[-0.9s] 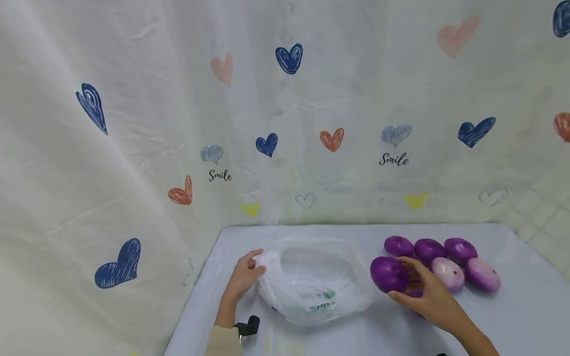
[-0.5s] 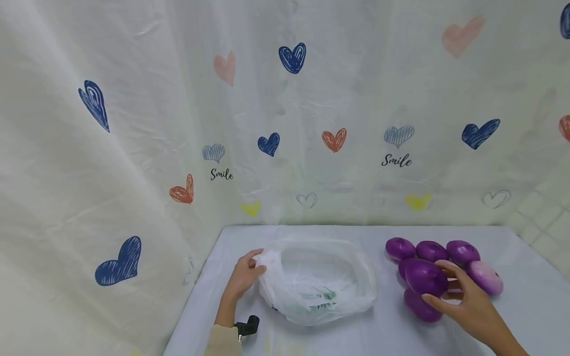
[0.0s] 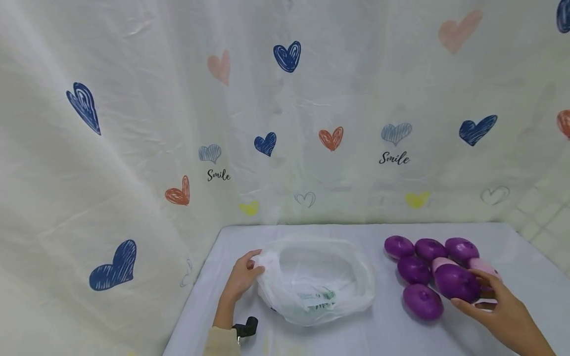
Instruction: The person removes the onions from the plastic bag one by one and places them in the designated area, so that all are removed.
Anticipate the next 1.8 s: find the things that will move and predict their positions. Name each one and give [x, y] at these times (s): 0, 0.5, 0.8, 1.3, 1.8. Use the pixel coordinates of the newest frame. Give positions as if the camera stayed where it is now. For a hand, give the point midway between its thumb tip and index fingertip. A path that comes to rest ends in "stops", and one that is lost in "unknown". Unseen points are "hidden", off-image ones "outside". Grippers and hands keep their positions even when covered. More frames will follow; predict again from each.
purple onion: [457, 283] [467, 295] [468, 299] [466, 305] [465, 305]
right hand: [473, 285] [482, 298] [483, 303] [481, 310] [480, 309]

